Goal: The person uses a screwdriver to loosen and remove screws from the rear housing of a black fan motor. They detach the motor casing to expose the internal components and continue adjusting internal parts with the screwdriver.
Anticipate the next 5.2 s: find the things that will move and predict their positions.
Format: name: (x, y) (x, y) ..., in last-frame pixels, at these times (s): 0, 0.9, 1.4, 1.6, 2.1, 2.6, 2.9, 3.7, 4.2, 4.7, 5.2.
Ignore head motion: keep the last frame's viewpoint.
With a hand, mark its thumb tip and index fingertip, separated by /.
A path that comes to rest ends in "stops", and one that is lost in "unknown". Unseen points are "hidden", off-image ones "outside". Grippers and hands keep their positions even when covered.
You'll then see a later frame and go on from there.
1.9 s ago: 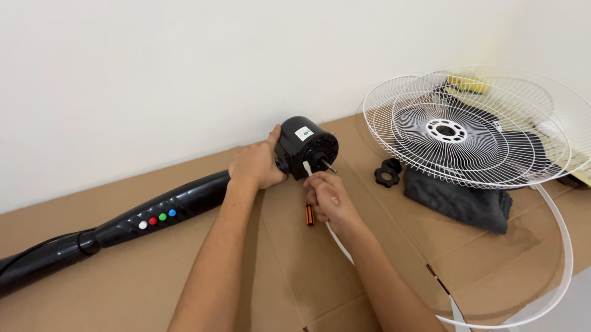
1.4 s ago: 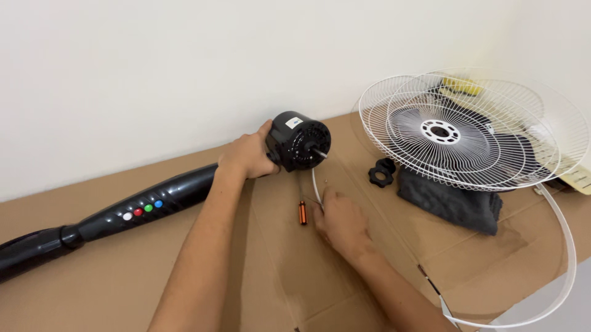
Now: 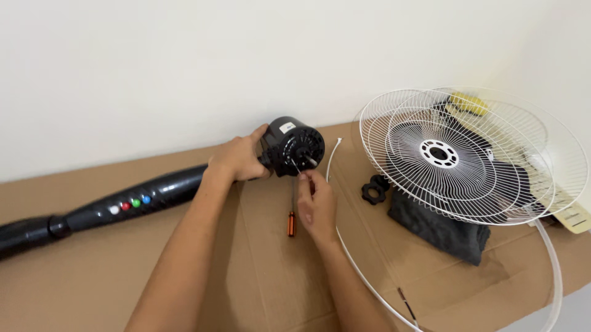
black fan stand with motor head: (179, 186) (183, 180) (173, 184) (171, 185) (179, 186) (172, 181) stops
flat silver metal tool: (299, 172) (300, 173) (296, 179) (295, 177) (287, 167) (299, 177) (310, 163) (306, 155) (301, 162) (301, 164) (306, 157)
left hand: (263, 177)/(264, 123) (265, 170)/(265, 117) (259, 175)/(261, 124) (260, 173)/(258, 118) (265, 174)/(261, 118) (263, 168)/(259, 122) stops
right hand: (303, 175)/(301, 176) (302, 176)/(301, 177) (298, 182)/(294, 185) (296, 179)/(293, 182) (290, 171)/(286, 175) (302, 178)/(300, 183) (309, 168)/(307, 172) (305, 161)/(303, 165) (299, 165)/(297, 175) (299, 162)/(295, 167) (292, 157)/(292, 166)

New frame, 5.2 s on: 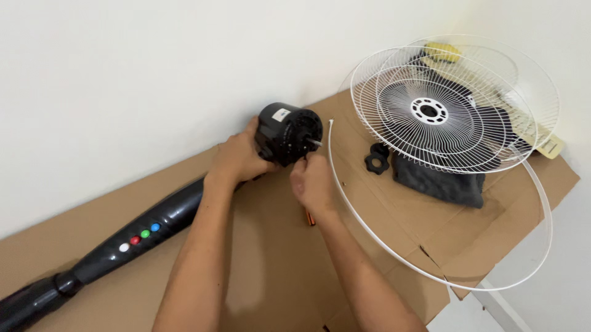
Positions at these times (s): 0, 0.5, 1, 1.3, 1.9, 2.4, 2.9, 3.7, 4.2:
flat silver metal tool: (314, 150) (317, 141) (317, 149) (311, 168) (308, 169) (308, 155) (316, 144) (309, 170) (310, 150)
right hand: (301, 154)/(302, 163) (338, 150)/(321, 140) (323, 159)/(319, 156) (309, 158)/(302, 165) (305, 157)/(298, 163) (306, 166)/(310, 172) (332, 151)/(323, 145) (304, 158)/(299, 166) (328, 166)/(322, 154)

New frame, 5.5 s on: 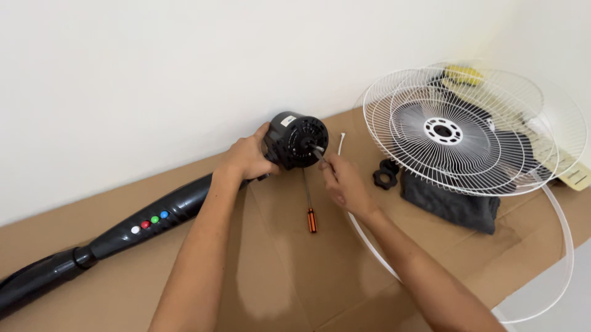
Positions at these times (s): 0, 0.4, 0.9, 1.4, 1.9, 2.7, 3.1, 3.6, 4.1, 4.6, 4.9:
flat silver metal tool: (322, 160) (322, 166) (327, 152) (321, 173) (325, 163) (324, 170) (323, 173) (335, 141) (330, 145) (323, 145) (322, 145)
left hand: (276, 175)/(264, 122) (275, 170)/(264, 121) (275, 170)/(264, 119) (274, 174)/(265, 120) (275, 173)/(265, 122) (291, 184)/(259, 158) (269, 178)/(254, 154) (273, 175)/(256, 154) (272, 172)/(256, 154) (269, 177)/(254, 158) (269, 177)/(254, 159)
right hand: (325, 168)/(321, 170) (322, 169)/(319, 172) (317, 147)/(316, 148) (312, 153)/(314, 141) (310, 154)/(316, 139) (315, 154)/(319, 146) (319, 151)/(316, 147) (342, 149)/(337, 142) (336, 147)/(337, 146) (345, 142)/(332, 140) (350, 148)/(340, 143)

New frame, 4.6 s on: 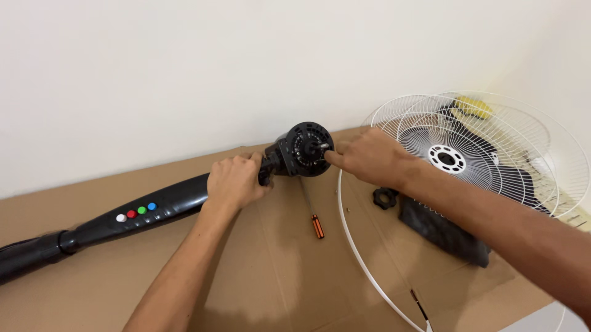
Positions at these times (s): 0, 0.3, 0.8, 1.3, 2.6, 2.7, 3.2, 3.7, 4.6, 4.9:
flat silver metal tool: (325, 160) (324, 159) (323, 163) (323, 165) (316, 167) (312, 164) (306, 164) stops
right hand: (348, 159)/(334, 156) (353, 166)/(343, 160) (348, 166)/(335, 160) (335, 179)/(330, 174) (322, 178)/(317, 181) (315, 172)/(313, 175) (308, 174)/(307, 182) (330, 169)/(324, 163) (304, 177)/(310, 172) (321, 173)/(320, 167)

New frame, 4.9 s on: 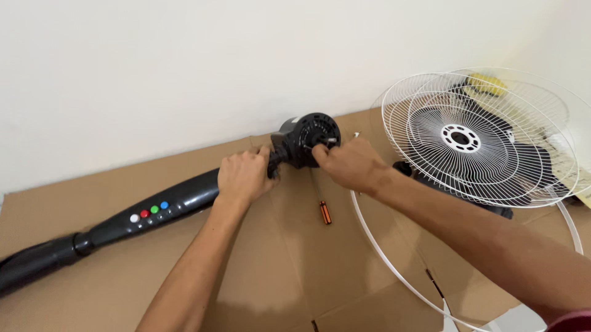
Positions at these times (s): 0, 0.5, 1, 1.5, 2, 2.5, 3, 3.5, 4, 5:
black fan stand with motor head: (195, 192) (197, 192) (198, 192) (199, 191) (198, 191) (198, 187) (193, 186) (191, 186) (206, 203) (207, 200)
flat silver metal tool: (311, 148) (307, 151) (309, 149) (310, 151) (309, 148) (312, 147) (303, 205) stops
right hand: (328, 160)/(327, 155) (306, 164)/(316, 164) (320, 167)/(320, 159) (313, 168)/(319, 161) (312, 165)/(318, 161) (320, 159)/(322, 157) (314, 216)/(304, 202) (313, 182)/(314, 172) (349, 138)/(336, 139) (339, 141)/(331, 133)

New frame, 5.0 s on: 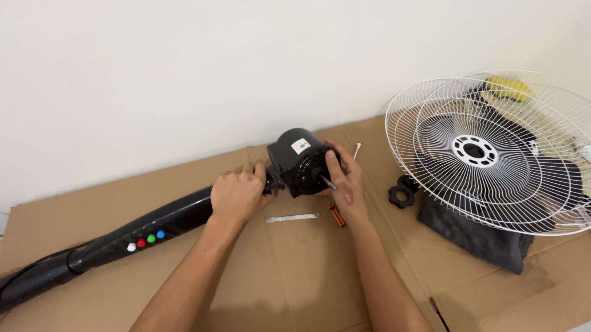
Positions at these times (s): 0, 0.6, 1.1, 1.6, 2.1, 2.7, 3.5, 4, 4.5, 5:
black fan stand with motor head: (189, 213) (176, 199) (170, 192) (169, 193) (185, 202) (184, 200) (166, 197) (170, 199) (173, 199) (175, 202)
flat silver metal tool: (293, 218) (293, 218) (280, 219) (274, 212) (278, 208) (280, 206) (316, 170) (314, 167) (298, 166) (297, 169)
left hand: (271, 195)/(254, 175) (266, 185)/(256, 157) (263, 176)/(249, 155) (266, 174)/(251, 157) (272, 181)/(255, 164) (269, 180)/(254, 161) (259, 171)/(250, 161) (265, 175)/(256, 156) (267, 178)/(252, 167) (269, 181)/(254, 169)
right hand: (330, 152)/(323, 142) (326, 158)/(323, 146) (282, 224)/(286, 218) (282, 215)/(276, 210) (277, 215)/(281, 203) (286, 210)/(284, 205) (318, 175)/(314, 167) (319, 173)/(318, 169) (297, 173)/(296, 169) (298, 179)/(292, 177)

